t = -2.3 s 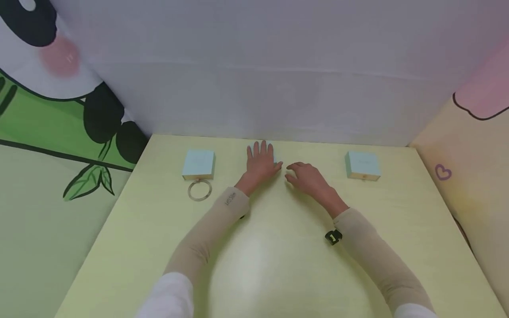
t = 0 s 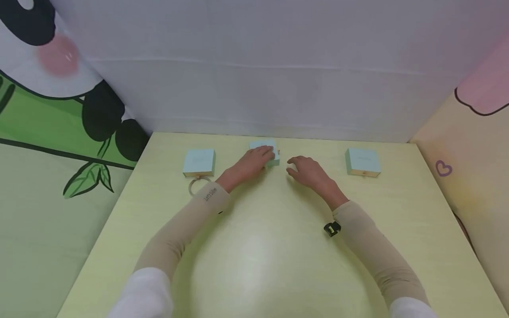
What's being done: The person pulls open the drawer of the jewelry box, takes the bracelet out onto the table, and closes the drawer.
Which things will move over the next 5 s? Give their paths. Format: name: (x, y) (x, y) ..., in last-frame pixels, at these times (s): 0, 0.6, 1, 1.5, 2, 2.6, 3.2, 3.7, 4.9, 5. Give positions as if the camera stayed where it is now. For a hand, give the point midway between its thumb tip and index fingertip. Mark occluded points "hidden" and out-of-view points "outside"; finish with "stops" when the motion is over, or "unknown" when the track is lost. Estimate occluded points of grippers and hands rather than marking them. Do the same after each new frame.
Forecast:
right hand: (280, 166) (277, 167) (273, 163) (269, 157) (270, 159) (282, 161) (291, 159) (281, 152) (269, 157) (270, 156)

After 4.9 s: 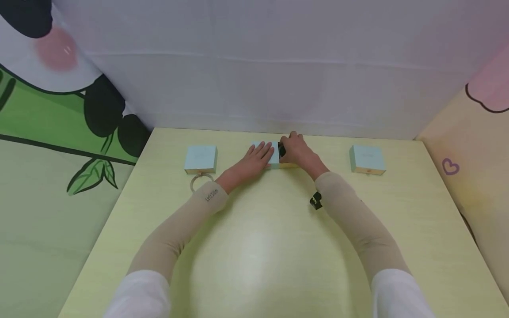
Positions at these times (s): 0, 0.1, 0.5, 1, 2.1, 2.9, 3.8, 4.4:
silver bangle bracelet: (287, 153) (287, 152) (286, 153) (283, 172) (278, 182) stops
right hand: (273, 152) (274, 152) (273, 153) (271, 165) (264, 184) (267, 174) (296, 152) (293, 152)

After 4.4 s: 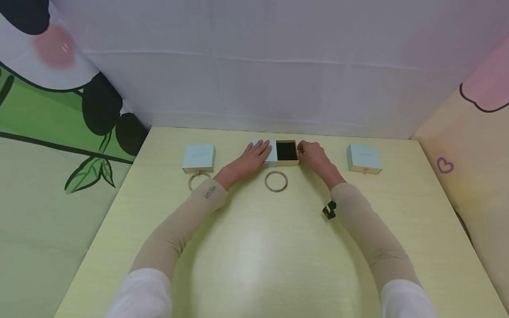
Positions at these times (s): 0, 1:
right hand: (291, 151) (276, 151)

